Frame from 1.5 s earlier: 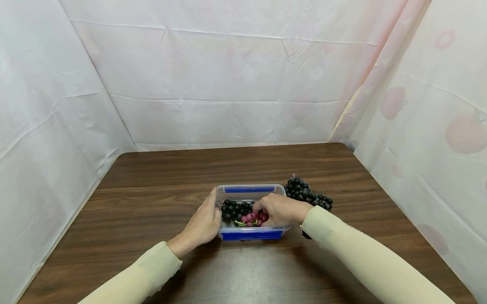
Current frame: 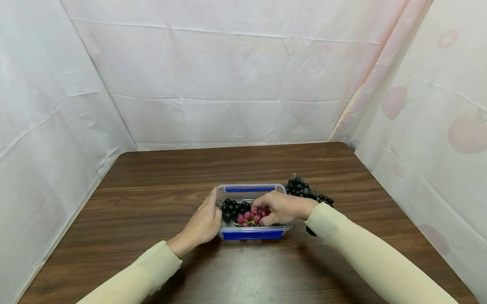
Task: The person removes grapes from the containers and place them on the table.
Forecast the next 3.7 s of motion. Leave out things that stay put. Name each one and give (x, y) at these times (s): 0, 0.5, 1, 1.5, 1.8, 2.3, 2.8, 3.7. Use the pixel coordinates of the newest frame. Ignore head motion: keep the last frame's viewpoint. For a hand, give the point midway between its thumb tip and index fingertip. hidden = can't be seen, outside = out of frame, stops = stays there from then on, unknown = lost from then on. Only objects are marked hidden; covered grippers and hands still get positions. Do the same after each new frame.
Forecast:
bunch of red grapes: (256, 217) (255, 217) (255, 217) (254, 211) (254, 208) (255, 202) (258, 195) (266, 185)
right hand: (257, 223) (257, 221) (258, 221) (256, 212) (256, 209) (257, 203) (260, 196) (269, 188)

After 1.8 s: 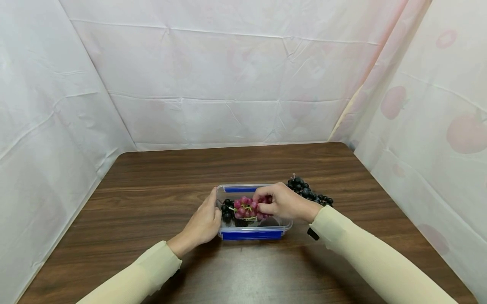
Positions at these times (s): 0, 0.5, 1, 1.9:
bunch of red grapes: (253, 208) (254, 201) (258, 195) (266, 185)
right hand: (256, 209) (256, 202) (260, 196) (268, 188)

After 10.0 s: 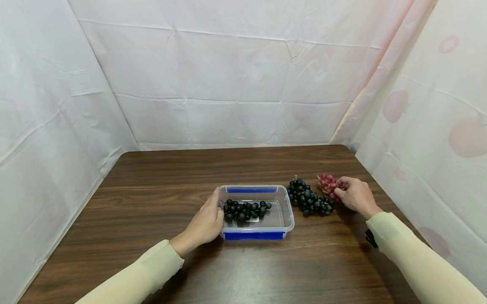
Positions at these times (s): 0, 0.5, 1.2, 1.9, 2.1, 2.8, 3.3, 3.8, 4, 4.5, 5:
right hand: (337, 189) (336, 190) (336, 189) (334, 185) (334, 183) (325, 180) (317, 180) (310, 182) (308, 184) (303, 185) (295, 187)

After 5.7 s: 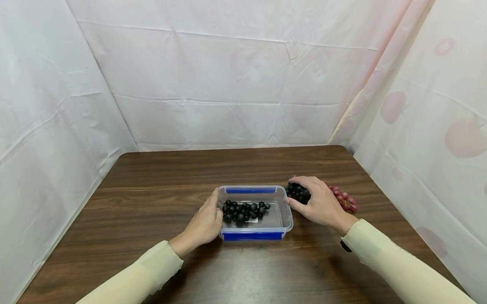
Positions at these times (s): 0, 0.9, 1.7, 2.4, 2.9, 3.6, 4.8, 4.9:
right hand: (287, 191) (273, 196) (260, 200) (252, 205) (248, 210) (245, 209) (242, 215) (241, 215)

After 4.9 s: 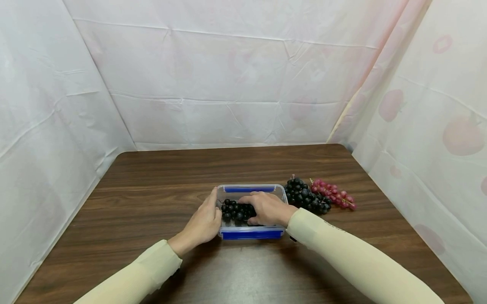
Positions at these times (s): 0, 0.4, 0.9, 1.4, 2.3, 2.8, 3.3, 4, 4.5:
bunch of black grapes: (243, 211) (243, 211) (243, 210) (245, 203) (251, 198) (258, 195) (264, 192) (272, 191) (279, 190)
right hand: (240, 214) (241, 212) (242, 209) (243, 203) (252, 199) (257, 198) (264, 196) (272, 197) (279, 195)

